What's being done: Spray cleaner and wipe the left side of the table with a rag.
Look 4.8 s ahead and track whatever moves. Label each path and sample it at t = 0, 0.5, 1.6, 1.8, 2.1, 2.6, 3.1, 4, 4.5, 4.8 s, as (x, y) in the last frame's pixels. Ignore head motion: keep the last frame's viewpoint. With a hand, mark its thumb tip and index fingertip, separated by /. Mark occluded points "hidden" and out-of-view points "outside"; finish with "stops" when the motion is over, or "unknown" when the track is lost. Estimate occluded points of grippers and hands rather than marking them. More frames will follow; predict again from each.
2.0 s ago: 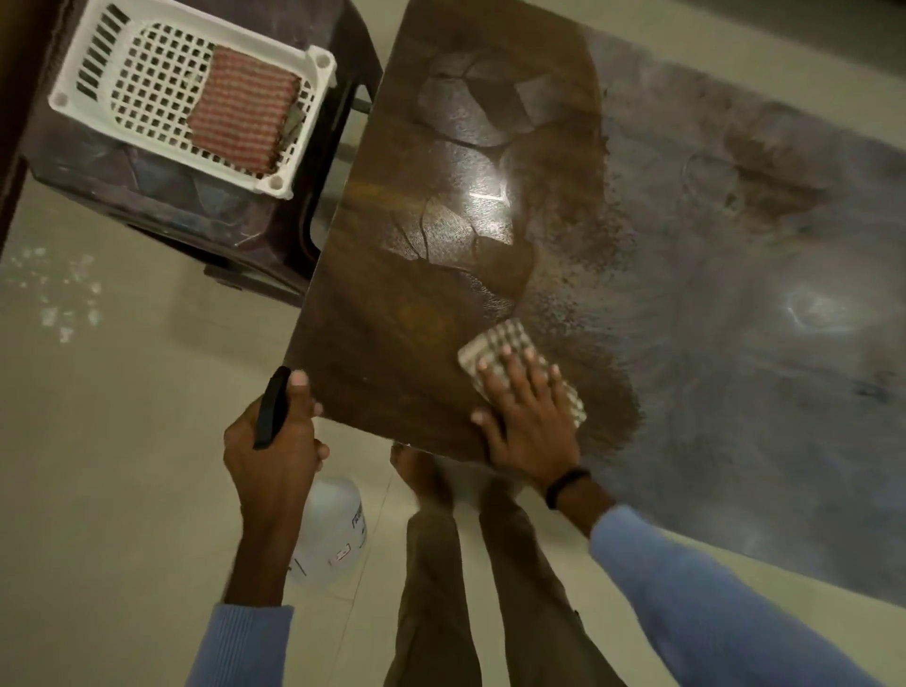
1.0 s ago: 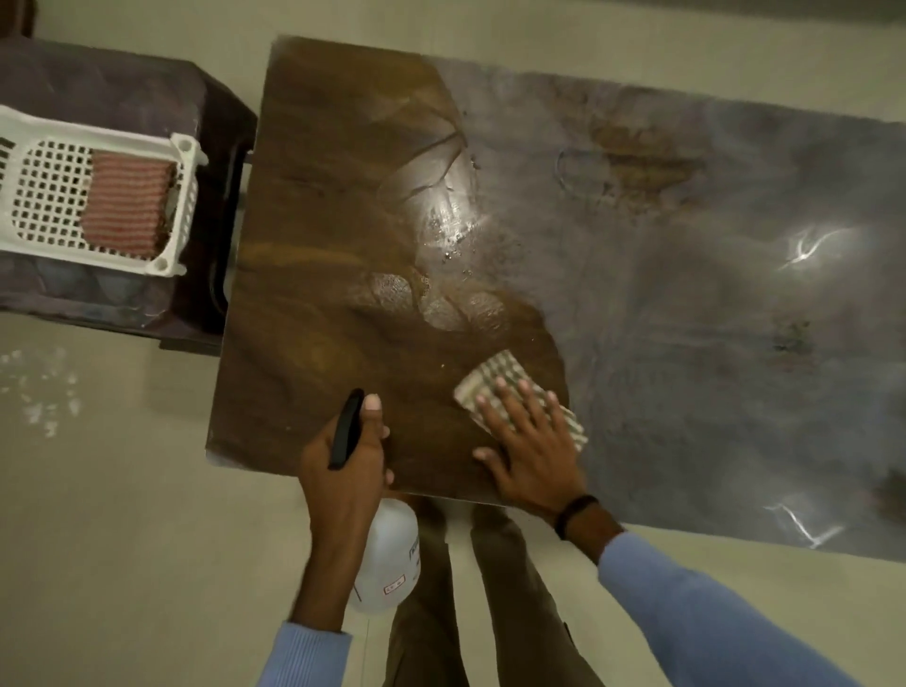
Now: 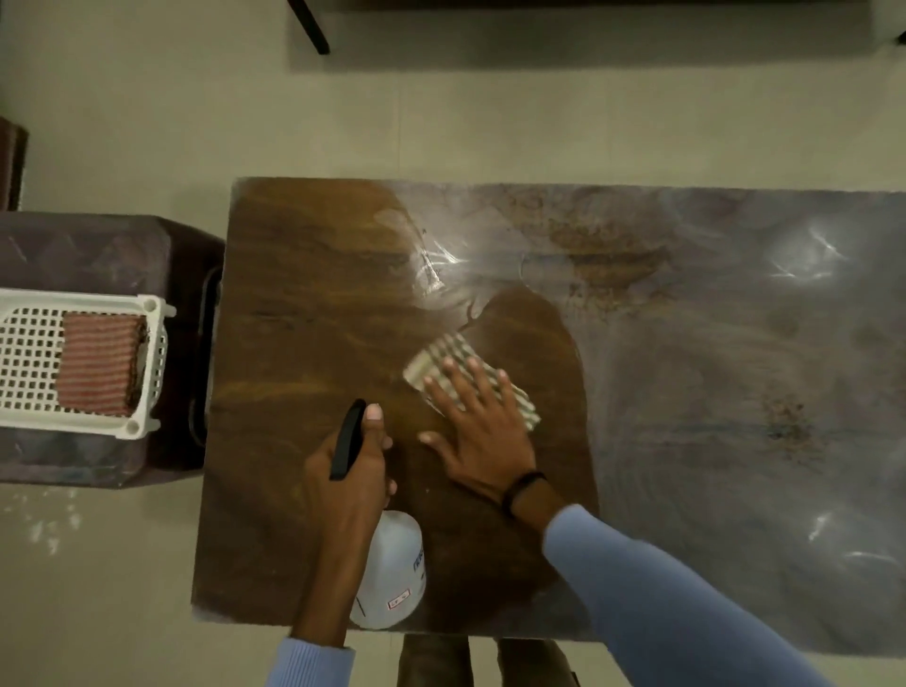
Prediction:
white spray bottle with black trigger: (381, 538) (346, 445) (324, 437) (331, 436) (400, 421) (575, 490) (640, 511) (569, 471) (555, 507) (564, 553)
green and white checkered rag: (469, 387) (419, 341) (400, 262) (537, 296) (539, 218) (717, 261) (720, 260) (691, 231) (717, 313) (638, 428)
left hand: (368, 405)/(386, 438) (352, 330)/(366, 360) (329, 323)/(344, 354) (345, 324)/(357, 354) (419, 308)/(428, 343) (609, 370)/(598, 420) (644, 385)/(644, 424) (560, 357)/(564, 387) (540, 380)/(548, 417) (548, 419)/(551, 446)
right hand: (425, 429)/(433, 374) (376, 388)/(387, 333) (354, 304)/(371, 252) (488, 320)/(515, 276) (487, 240)/(513, 196) (671, 283)/(688, 242) (672, 279)/(687, 239) (631, 244)/(669, 204) (660, 332)/(690, 287) (604, 482)/(605, 422)

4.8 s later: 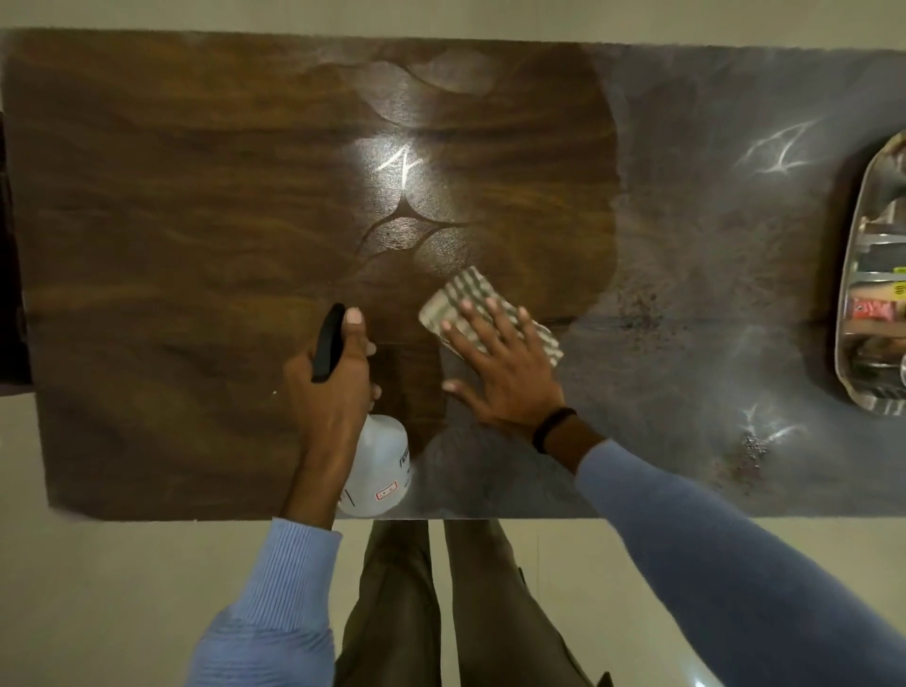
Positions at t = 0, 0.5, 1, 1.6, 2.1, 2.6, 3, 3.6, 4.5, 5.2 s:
white spray bottle with black trigger: (365, 441) (365, 500) (321, 554) (262, 611) (314, 607) (428, 593) (536, 554) (633, 488) (597, 400) (575, 314)
green and white checkered rag: (487, 323) (466, 401) (433, 468) (404, 497) (474, 479) (555, 454) (585, 392) (629, 387) (671, 262) (622, 181)
left hand: (348, 310)/(366, 340) (344, 369)/(364, 398) (302, 428)/(326, 452) (244, 486)/(272, 495) (314, 485)/(334, 500) (444, 470)/(448, 482) (553, 432)/(548, 448) (662, 356)/(655, 395) (617, 274)/(611, 307) (592, 191)/(589, 232)
right hand: (448, 378)/(455, 319) (428, 452)/(435, 390) (397, 520)/(403, 462) (373, 545)/(374, 493) (443, 505)/(460, 463) (528, 474)/(549, 434) (551, 416)/(572, 374) (592, 417)/(613, 373) (635, 266)/(665, 229) (592, 206)/(608, 156)

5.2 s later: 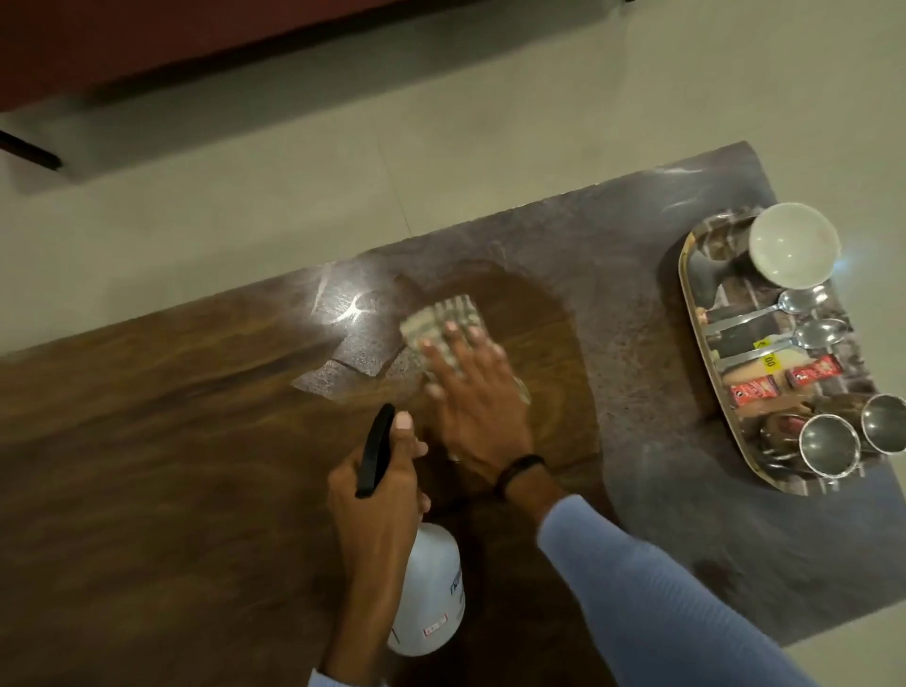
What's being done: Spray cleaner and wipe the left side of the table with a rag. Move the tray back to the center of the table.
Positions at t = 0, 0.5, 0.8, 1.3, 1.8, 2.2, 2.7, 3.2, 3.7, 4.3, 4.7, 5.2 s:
white spray bottle with black trigger: (419, 555) (404, 545) (413, 543) (475, 587) (575, 650) outside (666, 620) (644, 479) (625, 471) (605, 468) stops
green and white checkered rag: (460, 354) (449, 341) (553, 238) (610, 313) (646, 425) (708, 546) (691, 569) (685, 565) (691, 567) (700, 588) stops
left hand: (400, 414)/(419, 444) (386, 406)/(402, 428) (403, 411)/(421, 441) (475, 447)/(487, 476) (567, 508)/(563, 524) (620, 551)/(608, 558) (678, 539)/(644, 522) (690, 447)/(627, 421) (698, 461)/(635, 425) (565, 380)/(590, 373) (708, 217)/(699, 222) (728, 219)/(727, 222)
right hand: (441, 385)/(437, 337) (434, 373)/(424, 326) (523, 245)/(538, 207) (581, 322)/(594, 282) (614, 448)/(625, 400) (691, 587)/(685, 533) (668, 610)/(670, 554) (664, 609)/(665, 554) (663, 611)/(665, 556) (887, 526)/(860, 512) (869, 496)/(874, 492) (835, 478)/(830, 472)

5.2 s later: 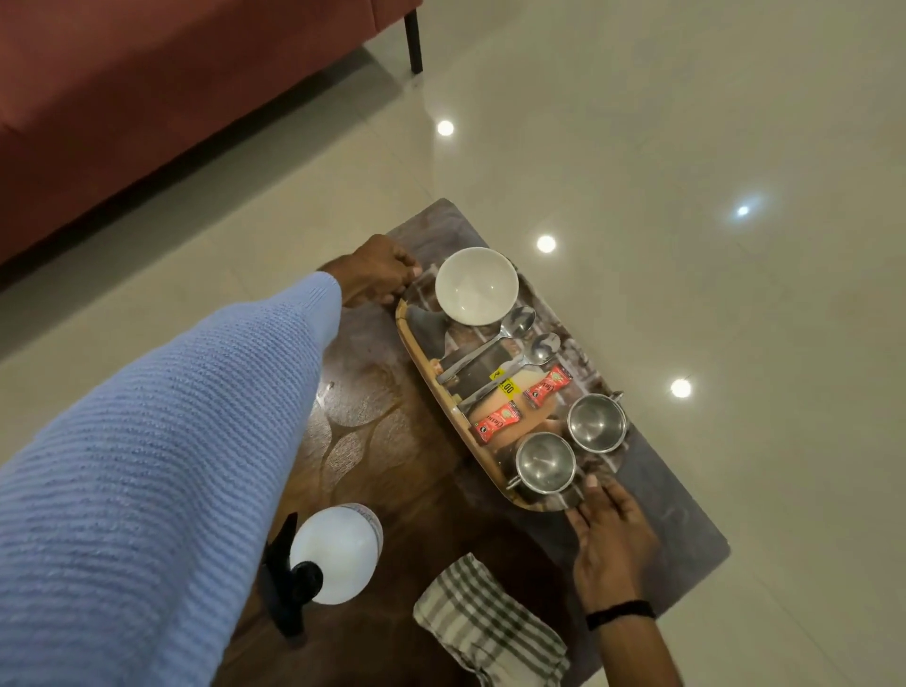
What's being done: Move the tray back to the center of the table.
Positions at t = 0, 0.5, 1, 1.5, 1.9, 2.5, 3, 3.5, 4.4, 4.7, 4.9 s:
patterned tray with bowl, cups, spoons and sachets: (511, 384) (508, 379) (505, 384) (471, 402) (379, 417) outside outside outside (131, 682) stops
left hand: (420, 275)/(422, 278) (428, 276)/(428, 271) (429, 278)/(424, 280) (367, 299)/(364, 304) (215, 342)/(222, 337) outside outside outside outside outside outside
right hand: (587, 481)/(594, 473) (586, 477)/(591, 473) (583, 484)/(589, 479) (575, 504)/(582, 493) (529, 489)/(524, 473) (234, 533)/(216, 539) (113, 634)/(93, 636) (199, 608)/(216, 575) (240, 589)/(248, 563) (242, 583)/(252, 554) (241, 581)/(254, 555)

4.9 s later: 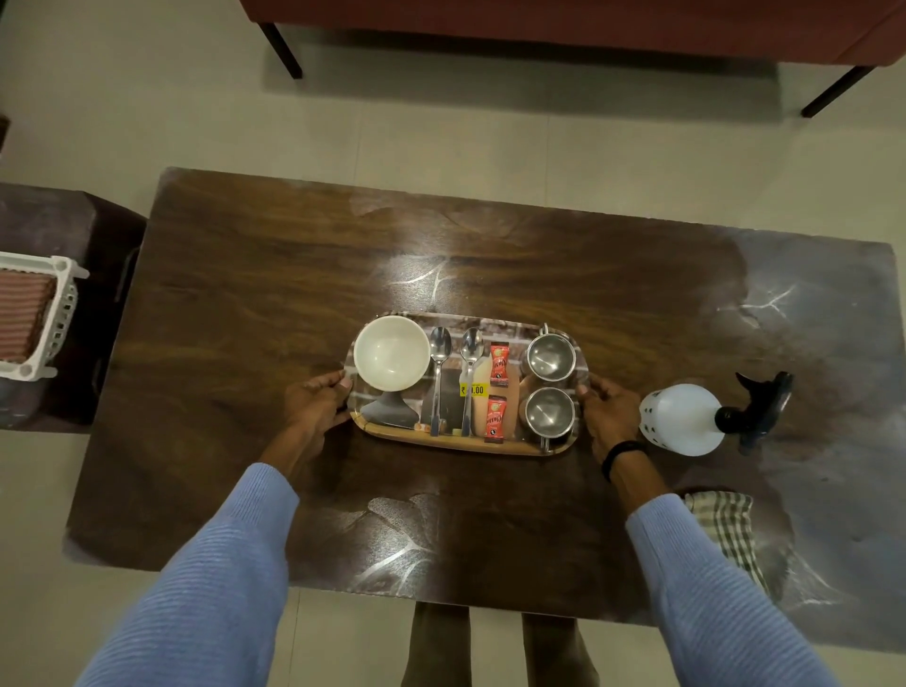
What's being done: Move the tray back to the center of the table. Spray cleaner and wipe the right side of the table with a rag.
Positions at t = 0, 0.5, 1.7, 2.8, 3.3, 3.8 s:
white spray bottle with black trigger: (695, 419) (695, 419) (695, 419) (691, 484) (690, 487) (685, 495)
green and white checkered rag: (725, 537) (725, 537) (729, 561) (726, 556) (775, 584) (791, 531)
left hand: (350, 377)/(346, 373) (350, 381)/(348, 375) (760, 460)/(735, 379) (833, 475)/(785, 477) (830, 466)/(794, 474) (809, 447)/(784, 459)
right hand: (582, 385)/(586, 376) (582, 388)/(588, 376) (687, 531)/(711, 502) (694, 537)/(730, 510) (761, 558)/(792, 547) (767, 513)/(798, 487)

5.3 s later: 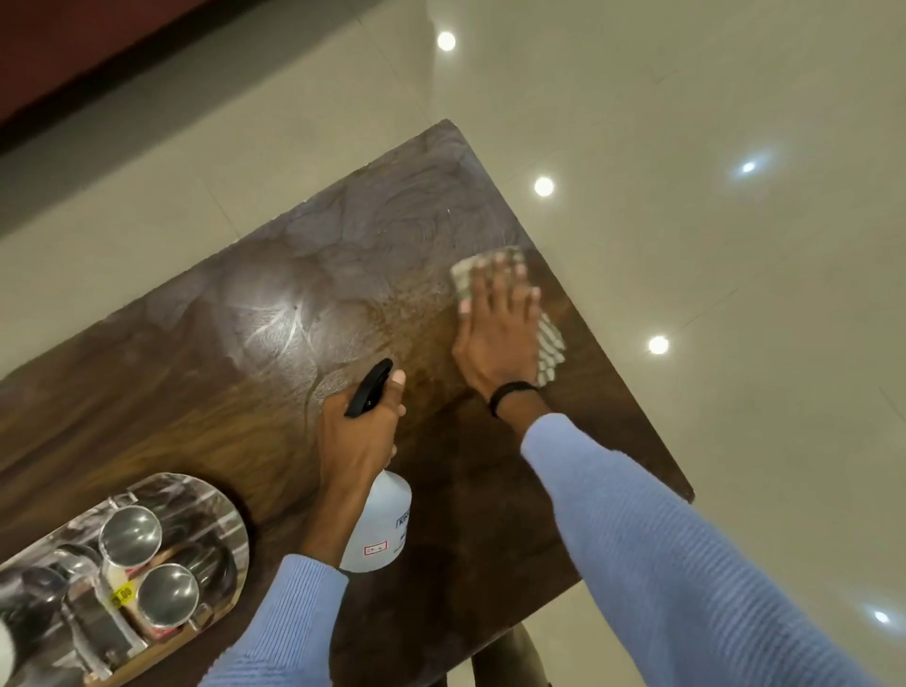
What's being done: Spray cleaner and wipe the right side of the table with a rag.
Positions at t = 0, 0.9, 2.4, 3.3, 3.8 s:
white spray bottle with black trigger: (375, 496) (349, 413) (289, 450) (285, 493) (312, 509)
green and white checkered rag: (508, 314) (505, 320) (384, 205) (357, 220) (440, 387)
left hand: (395, 369)/(398, 393) (357, 287)/(362, 335) (266, 330)/(287, 358) (254, 371)/(280, 399) (283, 383)/(308, 412)
right hand: (474, 306)/(491, 262) (474, 319)/(478, 273) (344, 202)/(351, 151) (330, 233)/(310, 189) (401, 402)/(401, 352)

